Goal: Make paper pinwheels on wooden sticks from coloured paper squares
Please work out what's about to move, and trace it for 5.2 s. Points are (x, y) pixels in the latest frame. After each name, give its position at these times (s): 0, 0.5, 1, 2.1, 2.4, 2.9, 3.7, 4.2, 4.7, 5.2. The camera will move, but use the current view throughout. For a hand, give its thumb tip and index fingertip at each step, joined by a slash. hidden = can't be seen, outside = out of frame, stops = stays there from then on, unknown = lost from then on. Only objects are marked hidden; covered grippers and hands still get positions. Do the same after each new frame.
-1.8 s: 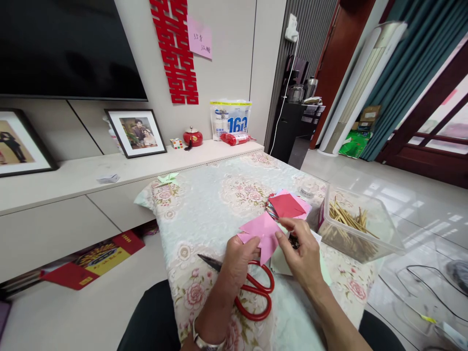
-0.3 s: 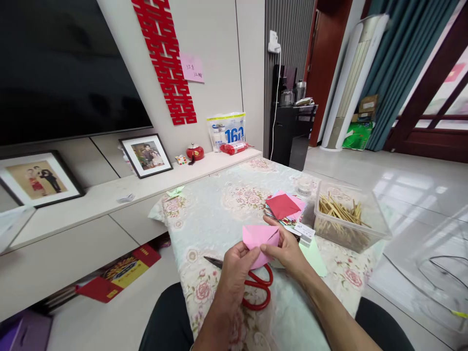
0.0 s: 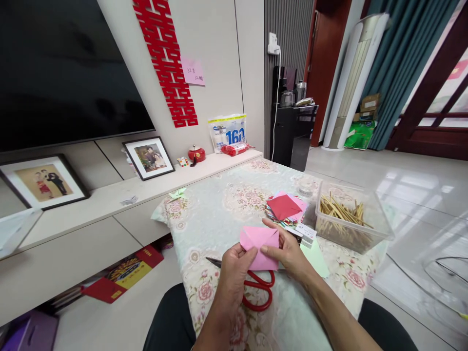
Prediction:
pink paper pinwheel: (260, 245) (248, 247) (244, 246) (250, 248) (251, 248) (251, 248) (257, 258) (261, 259) (262, 259) (262, 249)
left hand: (262, 247)/(260, 242) (249, 243)/(248, 242) (246, 242)/(244, 245) (255, 252)/(255, 250) (255, 253)/(255, 251) (256, 254)/(257, 251) (251, 263)/(249, 266) (253, 263)/(250, 263) (256, 261)/(253, 262) (265, 255)/(264, 248)
right hand: (262, 246)/(262, 221) (265, 245)/(263, 245) (258, 258)/(249, 258) (257, 258)/(262, 264) (258, 258)/(263, 264) (258, 259)/(263, 265) (261, 258)/(255, 229) (262, 265)/(255, 231) (266, 262)/(256, 230) (265, 250)/(265, 220)

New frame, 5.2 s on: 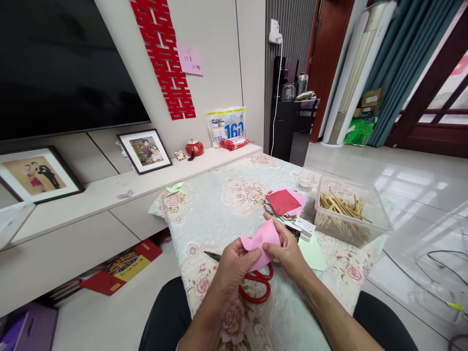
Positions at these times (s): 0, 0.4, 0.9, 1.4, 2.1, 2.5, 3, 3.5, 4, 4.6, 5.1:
pink paper pinwheel: (261, 243) (258, 245) (240, 244) (239, 246) (244, 247) (249, 247) (250, 248) (250, 247) (250, 246) (247, 250) (254, 263)
left hand: (264, 249)/(263, 242) (258, 245)/(257, 246) (238, 240)/(237, 244) (242, 243)/(238, 249) (247, 246)/(245, 251) (250, 251)/(250, 253) (250, 251)/(248, 252) (250, 251)/(250, 253) (250, 252)/(251, 254) (244, 253)/(241, 257) (246, 266)/(243, 268)
right hand: (264, 244)/(264, 215) (263, 241)/(263, 215) (258, 245)/(257, 248) (254, 257)/(249, 259) (253, 257)/(252, 264) (254, 255)/(258, 260) (257, 256)/(260, 260) (258, 255)/(260, 260) (257, 255)/(260, 261) (265, 238)/(264, 239) (257, 264)/(249, 229)

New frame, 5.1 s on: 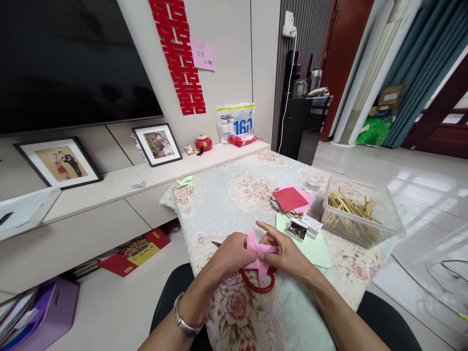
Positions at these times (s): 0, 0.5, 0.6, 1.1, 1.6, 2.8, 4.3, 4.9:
pink paper pinwheel: (260, 254) (261, 254) (261, 254) (261, 253) (262, 241) (246, 243) (254, 244) (256, 244)
left hand: (252, 257)/(249, 258) (253, 256)/(254, 257) (253, 254)/(255, 254) (255, 253)/(255, 251) (268, 246)/(265, 241) (250, 241)/(251, 241) (259, 247)/(256, 249) (256, 247)/(257, 250)
right hand: (262, 255)/(255, 223) (266, 254)/(254, 226) (267, 255)/(254, 227) (267, 253)/(255, 225) (265, 240)/(265, 216) (260, 249)/(252, 250) (266, 246)/(267, 252) (267, 247)/(267, 251)

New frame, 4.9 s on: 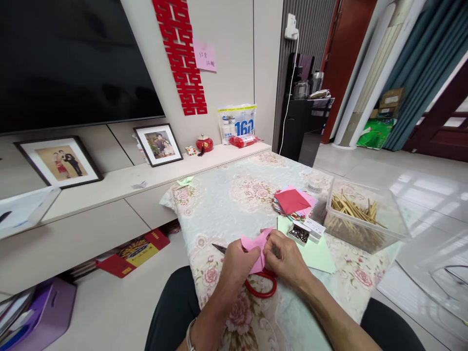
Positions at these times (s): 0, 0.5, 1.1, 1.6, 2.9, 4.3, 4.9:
pink paper pinwheel: (257, 248) (257, 247) (255, 247) (256, 247) (255, 226) stops
left hand: (257, 250)/(258, 253) (257, 251)/(258, 255) (257, 249)/(257, 252) (260, 250)/(259, 252) (258, 226)/(256, 227) stops
right hand: (270, 251)/(269, 255) (269, 251)/(268, 256) (267, 251)/(267, 256) (269, 251)/(269, 256) (306, 228)/(299, 231) (299, 227)/(296, 232) (296, 228)/(294, 234)

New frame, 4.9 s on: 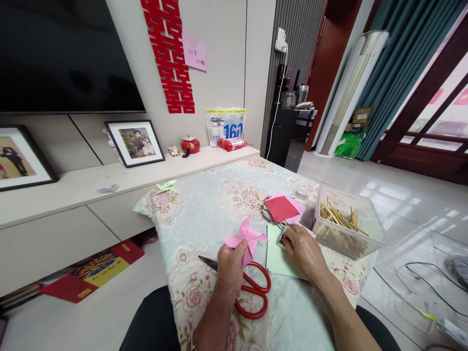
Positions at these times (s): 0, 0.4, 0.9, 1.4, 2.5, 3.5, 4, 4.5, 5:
pink paper pinwheel: (246, 240) (245, 240) (245, 239) (248, 240) (248, 241) (244, 241) (252, 245) stops
small metal thumbtack: hidden hidden (285, 233) (261, 248) (260, 246) (268, 243) (258, 256) hidden hidden
left hand: (248, 239)/(247, 241) (248, 239)/(246, 241) (248, 239)/(247, 240) (252, 239)/(254, 250) (251, 240)/(252, 240) (247, 239)/(249, 244) (257, 246)/(257, 251) stops
right hand: (286, 238)/(285, 243) (290, 235)/(287, 241) (290, 231)/(290, 237) (261, 243)/(264, 251) (258, 246)/(261, 246) (271, 243)/(273, 249) (263, 252)/(262, 258) (262, 250)/(261, 255) (261, 249)/(261, 254)

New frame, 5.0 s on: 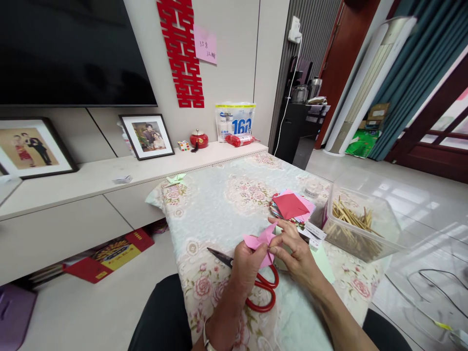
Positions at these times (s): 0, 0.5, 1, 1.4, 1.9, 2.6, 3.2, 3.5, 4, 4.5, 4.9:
right hand: (271, 245)/(270, 250) (271, 243)/(271, 250) (270, 244)/(270, 222) (270, 243)/(269, 224) (270, 242)/(268, 224) (273, 241)/(272, 221) (272, 242)/(273, 219) (273, 243)/(273, 219) (277, 240)/(275, 221) (336, 196)/(331, 196) (348, 208)/(353, 211)

